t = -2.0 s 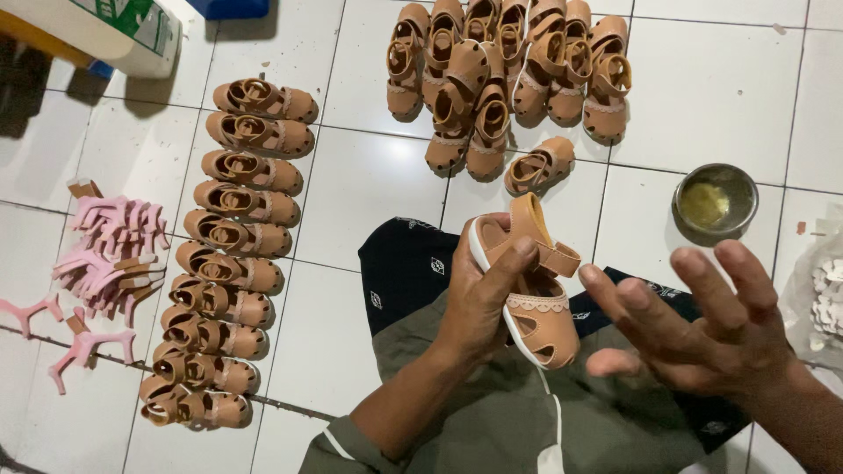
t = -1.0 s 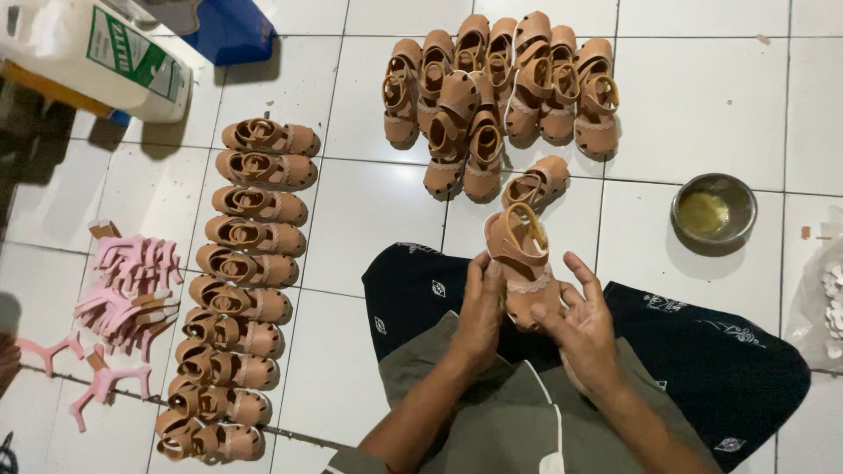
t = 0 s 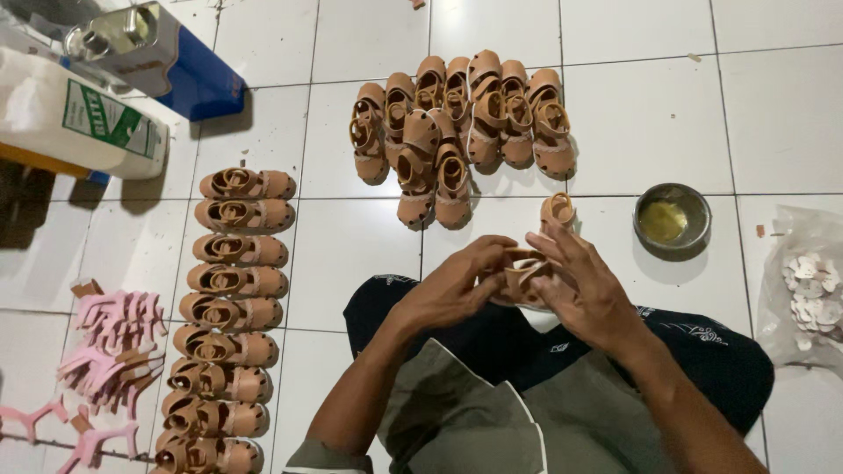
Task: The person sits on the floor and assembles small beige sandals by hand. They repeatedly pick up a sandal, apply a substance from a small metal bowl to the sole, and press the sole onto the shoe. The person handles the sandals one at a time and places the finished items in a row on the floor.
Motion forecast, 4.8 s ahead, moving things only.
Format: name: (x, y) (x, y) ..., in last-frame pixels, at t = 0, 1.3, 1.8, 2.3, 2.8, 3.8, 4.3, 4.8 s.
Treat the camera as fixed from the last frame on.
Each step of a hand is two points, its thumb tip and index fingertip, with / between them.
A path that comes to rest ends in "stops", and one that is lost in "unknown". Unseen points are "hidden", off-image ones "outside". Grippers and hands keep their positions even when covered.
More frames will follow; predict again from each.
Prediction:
beige sandal: (522, 279) (442, 209) (429, 251) (412, 299) (417, 340) (415, 355) (413, 390) (409, 396)
left hand: (499, 271)/(505, 255) (495, 281)/(469, 219) (483, 244)/(480, 224) (457, 271)/(471, 251) (460, 285)/(481, 268) (473, 341)/(463, 285) (486, 372)/(468, 303) (452, 349)/(468, 298)
right hand: (537, 278)/(557, 212) (539, 289)/(570, 218) (522, 312)/(542, 294) (527, 326)/(564, 262) (538, 365)/(564, 300) (535, 352)/(567, 318) (516, 376)/(552, 327) (489, 356)/(542, 297)

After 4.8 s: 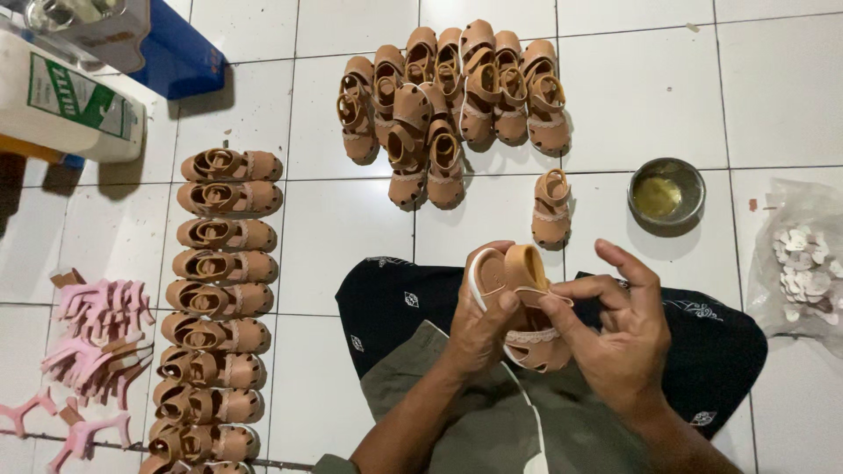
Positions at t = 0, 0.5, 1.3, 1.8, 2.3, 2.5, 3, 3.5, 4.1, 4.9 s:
beige sandal: (522, 305) (479, 292) (473, 285) (497, 276) (508, 302) (508, 302) (503, 313) (510, 314) (513, 300) (513, 314)
left hand: (506, 293)/(511, 247) (438, 252)/(485, 252) (430, 247)/(480, 239) (446, 239)/(499, 238) (453, 257)/(495, 239) (460, 275)/(492, 232) (459, 290)/(491, 235) (471, 289)/(497, 236) (496, 273)/(494, 239) (476, 278)/(492, 245)
right hand: (542, 302)/(598, 238) (629, 202)/(662, 173) (626, 191)/(651, 191) (638, 201)/(640, 190) (538, 314)/(564, 250) (535, 303)/(578, 243) (620, 363)/(535, 300) (609, 349)/(538, 295) (558, 372)/(544, 288) (649, 332)/(555, 284)

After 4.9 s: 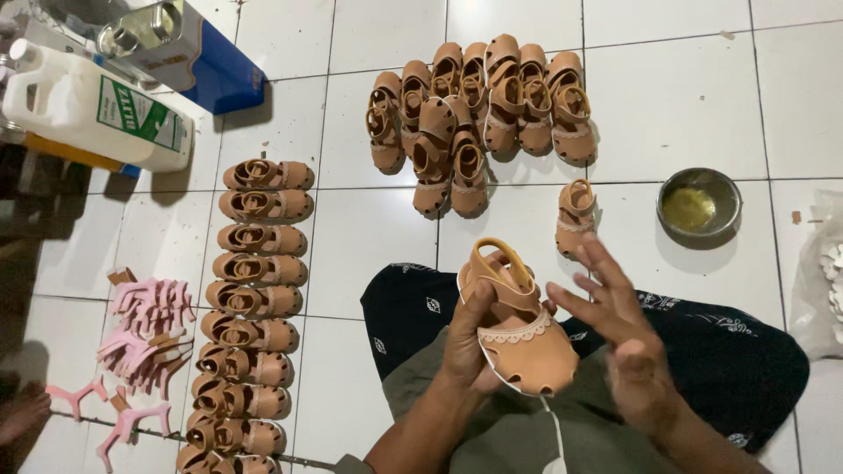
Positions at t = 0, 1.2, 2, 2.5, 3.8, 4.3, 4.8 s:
beige sandal: (576, 219) (578, 212) (632, 340) (573, 342) (243, 408) outside outside
beige sandal: (516, 320) (497, 332) (482, 370) (489, 385) (294, 435) outside outside
left hand: (480, 285)/(500, 255) (466, 291)/(512, 289) (477, 288)/(529, 300) (489, 310)/(532, 325) (238, 450)/(267, 411) outside outside
right hand: (636, 338)/(555, 292) (541, 230)/(615, 174) (670, 378)/(648, 268) (604, 385)/(581, 272) unknown

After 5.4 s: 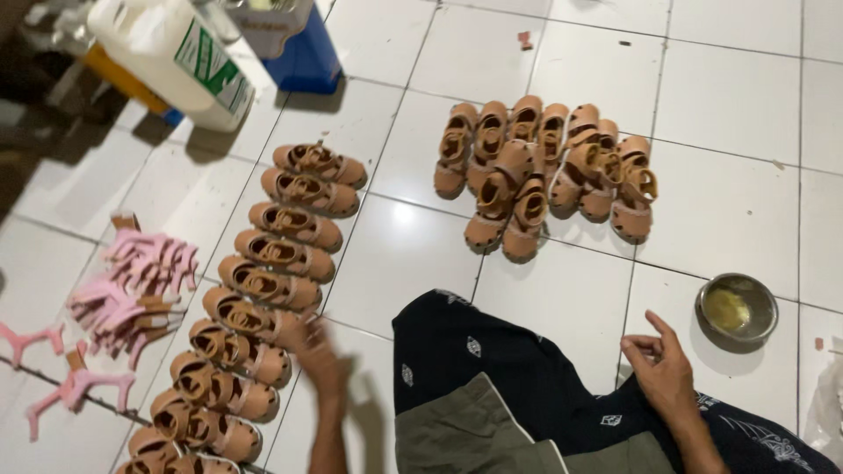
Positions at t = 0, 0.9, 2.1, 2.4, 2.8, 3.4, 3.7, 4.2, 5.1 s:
beige sandal: (533, 171) (530, 261) (577, 310) (612, 323) (605, 338) (601, 334) (632, 352) (638, 352) (631, 364)
beige sandal: (524, 224) (555, 299) (697, 296) stops
left hand: (319, 313)/(312, 297) (573, 267)/(564, 253) (594, 301)/(587, 302) (607, 289)/(608, 291) (646, 316)/(643, 351) (643, 324)/(643, 353) (659, 323)/(666, 353) (706, 363)/(685, 389) (718, 400)/(685, 411)
right hand: (619, 336)/(645, 302) (609, 329)/(640, 303) (613, 314)/(655, 286) (640, 358)/(694, 329) (666, 396)/(765, 367) (651, 390)/(695, 391) (677, 442)/(736, 450) (748, 438)/outside (739, 421)/(836, 359)

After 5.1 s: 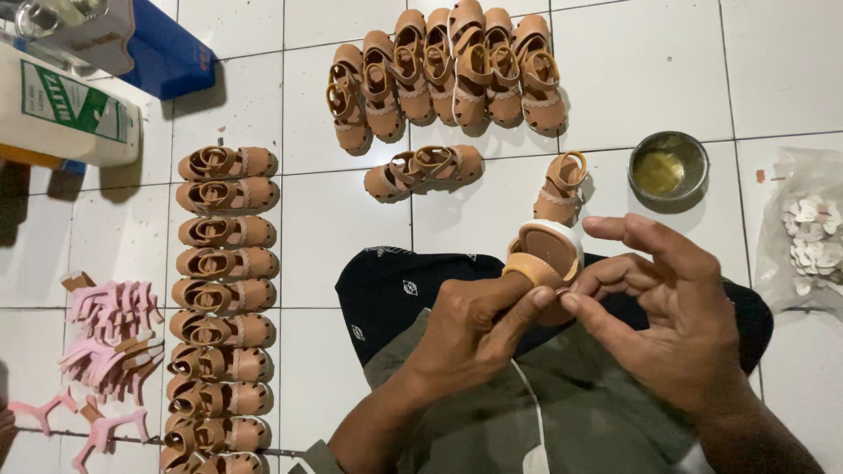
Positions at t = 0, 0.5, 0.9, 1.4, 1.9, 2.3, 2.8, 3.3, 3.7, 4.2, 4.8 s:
beige sandal: (544, 263) (552, 246) (498, 266) (466, 294) (460, 280) (466, 275) (445, 295) (458, 291) (452, 291) (473, 279) (480, 293)
small metal bowl: (668, 169) (668, 169) (668, 169) (668, 169) (671, 165) (666, 172) (627, 185) (578, 199) stops
left hand: (545, 294)/(530, 310) (475, 243)/(480, 232) (493, 254)/(485, 223) (441, 254)/(462, 246) (423, 241)/(456, 232) (423, 239)/(457, 224) (409, 259)/(439, 248) (421, 253)/(451, 246) (416, 253)/(448, 245) (428, 241)/(465, 223) (433, 259)/(471, 227)
right hand: (582, 304)/(638, 220) (567, 282)/(603, 209) (533, 274)/(581, 204) (629, 187)/(660, 159) (628, 189)/(654, 186) (632, 202)/(663, 172) (644, 203)/(708, 147) (578, 205)/(600, 177) (557, 220)/(580, 202) (567, 247)/(556, 225) (583, 343)/(527, 268)

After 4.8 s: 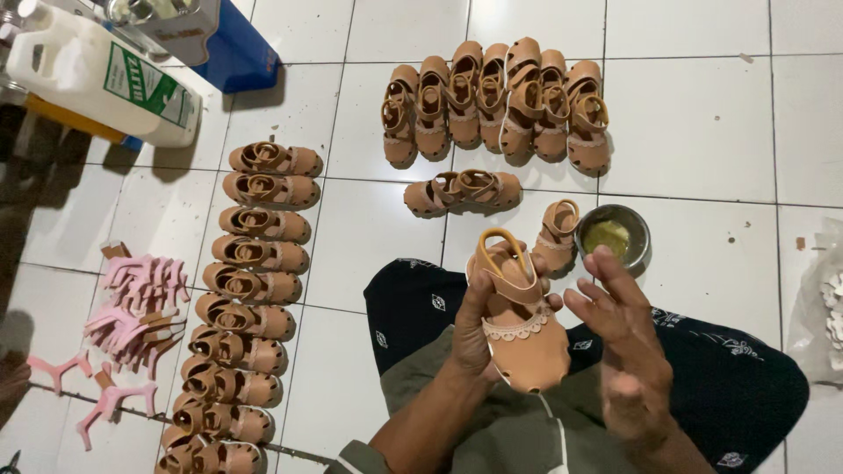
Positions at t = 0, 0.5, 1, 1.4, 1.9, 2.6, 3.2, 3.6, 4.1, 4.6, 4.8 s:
beige sandal: (519, 313) (526, 323) (531, 327) (537, 315) (530, 318) (529, 326) (438, 275) (428, 245) (359, 198) (357, 215) (357, 215)
beige sandal: (557, 236) (557, 236) (557, 236) (557, 236) (557, 236) (557, 236) (557, 236) (557, 236) (551, 235) (510, 278) (495, 308)
left hand: (478, 273)/(516, 248) (487, 281)/(521, 256) (492, 283)/(529, 259) (512, 280)/(527, 253) (529, 285)/(521, 265) (509, 284)/(524, 268) (427, 258)/(425, 240) (392, 254)/(412, 239) (373, 204)/(359, 202) (476, 225)/(501, 216) (445, 247)/(519, 252)
right hand: (630, 373)/(572, 295) (651, 386)/(555, 311) (627, 383)/(559, 306) (596, 389)/(565, 304) (586, 401)/(576, 312) (611, 382)/(579, 313) (481, 317)/(500, 244) (444, 281)/(469, 226) (520, 216)/(535, 162) (520, 274)/(528, 218) (532, 313)/(573, 245)

